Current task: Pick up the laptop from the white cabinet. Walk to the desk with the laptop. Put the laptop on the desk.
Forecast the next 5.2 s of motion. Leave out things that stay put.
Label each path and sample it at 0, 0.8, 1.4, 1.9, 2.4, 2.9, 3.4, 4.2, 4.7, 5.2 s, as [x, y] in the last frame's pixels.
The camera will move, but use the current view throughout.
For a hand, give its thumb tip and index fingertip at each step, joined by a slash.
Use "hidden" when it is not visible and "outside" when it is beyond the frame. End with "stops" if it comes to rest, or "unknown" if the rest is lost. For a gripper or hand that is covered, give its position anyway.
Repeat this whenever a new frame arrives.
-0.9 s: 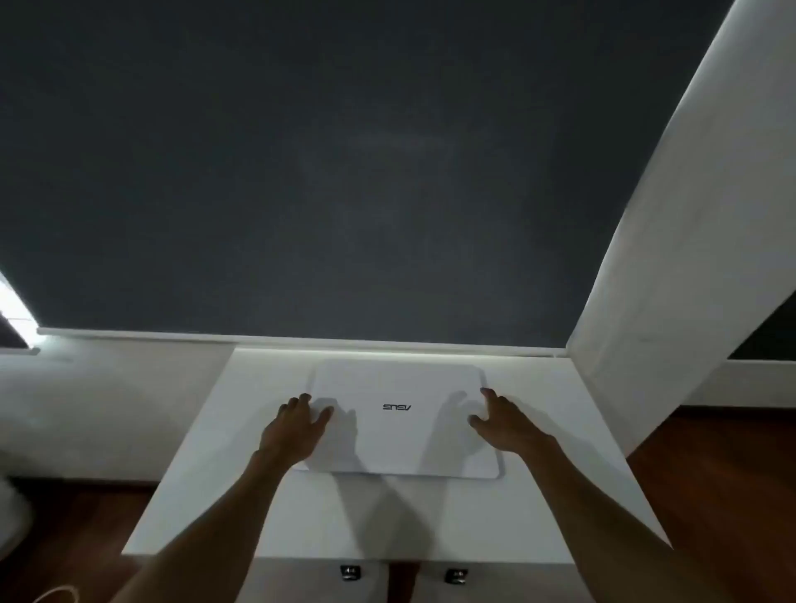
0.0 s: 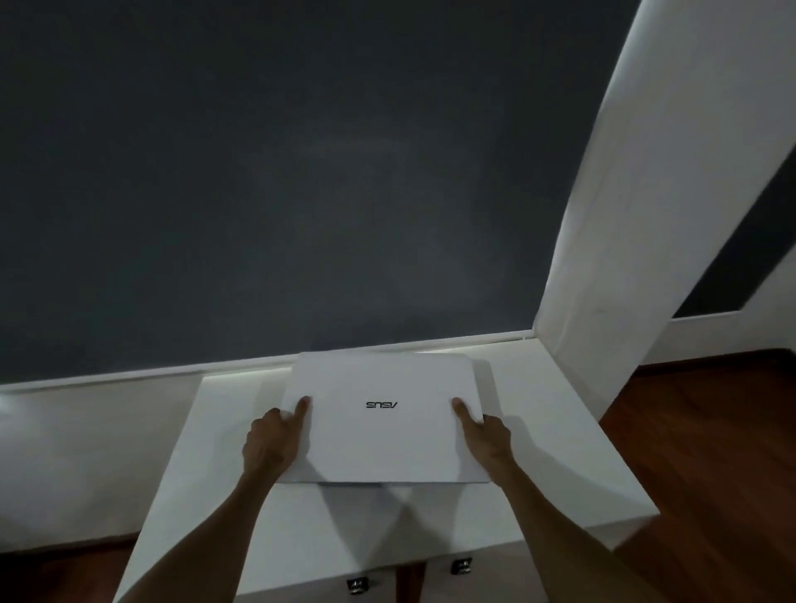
white ASUS laptop: [383, 414] [685, 439] outside outside outside outside outside outside outside outside
left hand: [303, 398]/[288, 426] [573, 362]/[536, 377] outside outside outside outside outside outside outside outside
right hand: [457, 401]/[464, 429] outside unknown

